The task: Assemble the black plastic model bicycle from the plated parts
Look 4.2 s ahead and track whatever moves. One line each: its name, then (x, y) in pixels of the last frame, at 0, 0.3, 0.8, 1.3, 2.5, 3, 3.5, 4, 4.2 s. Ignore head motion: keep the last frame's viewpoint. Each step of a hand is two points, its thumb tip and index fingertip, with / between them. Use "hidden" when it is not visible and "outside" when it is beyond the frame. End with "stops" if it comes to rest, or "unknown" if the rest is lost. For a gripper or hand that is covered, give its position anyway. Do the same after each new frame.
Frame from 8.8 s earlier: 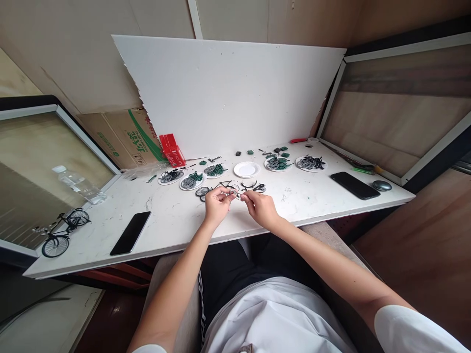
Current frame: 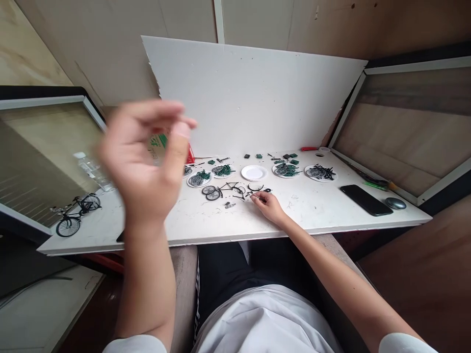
black model bicycle frame: (231, 188) (231, 188) (232, 188) (230, 187) (211, 183) (219, 189) (230, 197) stops
left hand: (197, 134)/(195, 123) (219, 175)/(218, 174) (225, 189)/(218, 192) (221, 183)/(219, 187) (202, 182)/(206, 172) (210, 188)/(208, 175) (217, 187)/(220, 192) unknown

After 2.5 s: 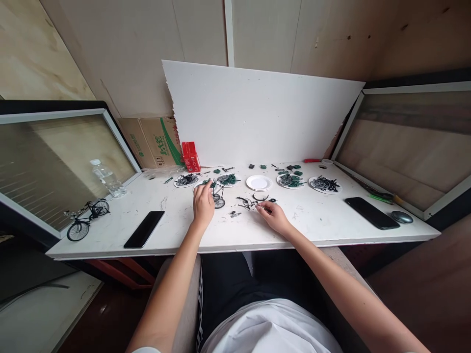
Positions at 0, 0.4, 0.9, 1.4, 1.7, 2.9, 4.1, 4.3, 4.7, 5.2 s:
black model bicycle frame: (218, 191) (225, 197) (236, 205) (236, 205) (237, 205) (246, 209) (260, 221) (260, 221) (259, 221) (258, 216)
left hand: (209, 190)/(213, 180) (216, 197)/(215, 184) (224, 195)/(226, 201) unknown

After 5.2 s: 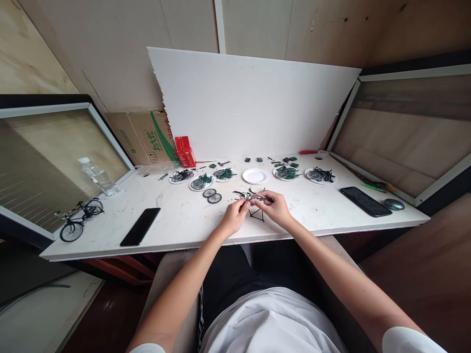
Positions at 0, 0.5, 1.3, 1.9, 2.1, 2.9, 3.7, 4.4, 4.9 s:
black model bicycle frame: (255, 210) (251, 205) (246, 199) (247, 203) (247, 203) (242, 200) (239, 195) stops
tiny screwdriver: (257, 198) (256, 197) (255, 197) (253, 199) (252, 199) (251, 196) (252, 183) (251, 193) (251, 195)
left hand: (250, 202)/(251, 209) (247, 199)/(249, 203) (246, 202)/(249, 196) (247, 202)/(248, 198) (248, 203)/(249, 200) (242, 198)/(243, 195) (233, 191)/(236, 188) (232, 197)/(235, 195) (235, 200)/(238, 196)
right hand: (253, 201)/(253, 199) (252, 199)/(253, 198) (250, 197)/(255, 199) (252, 196)/(255, 201) (252, 197)/(256, 203) (251, 193)/(255, 199) (251, 186)/(253, 189) (247, 196)/(249, 197) (246, 198)/(248, 199)

